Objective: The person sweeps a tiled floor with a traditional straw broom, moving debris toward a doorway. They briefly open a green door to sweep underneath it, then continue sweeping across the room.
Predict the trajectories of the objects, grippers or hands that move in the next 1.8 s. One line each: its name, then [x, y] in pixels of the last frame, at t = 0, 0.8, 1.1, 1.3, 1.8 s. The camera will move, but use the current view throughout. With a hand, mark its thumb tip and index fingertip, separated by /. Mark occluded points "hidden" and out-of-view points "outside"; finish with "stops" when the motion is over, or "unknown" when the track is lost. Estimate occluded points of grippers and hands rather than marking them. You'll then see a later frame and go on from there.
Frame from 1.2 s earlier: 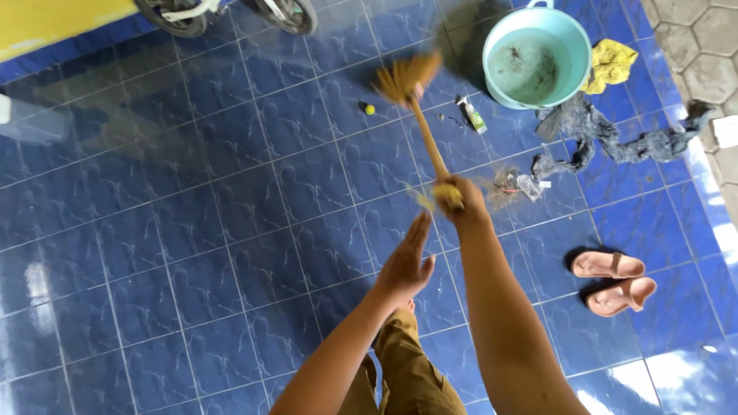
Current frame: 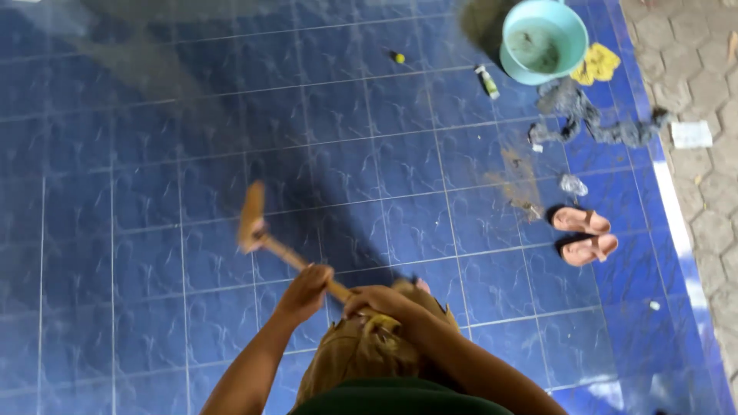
straw broom: [288, 256] [506, 306] [489, 414] outside outside
left hand: [325, 283]/[331, 280] [507, 413]/[500, 371] outside outside outside
right hand: [347, 314]/[344, 294] [500, 384]/[501, 364] outside outside outside

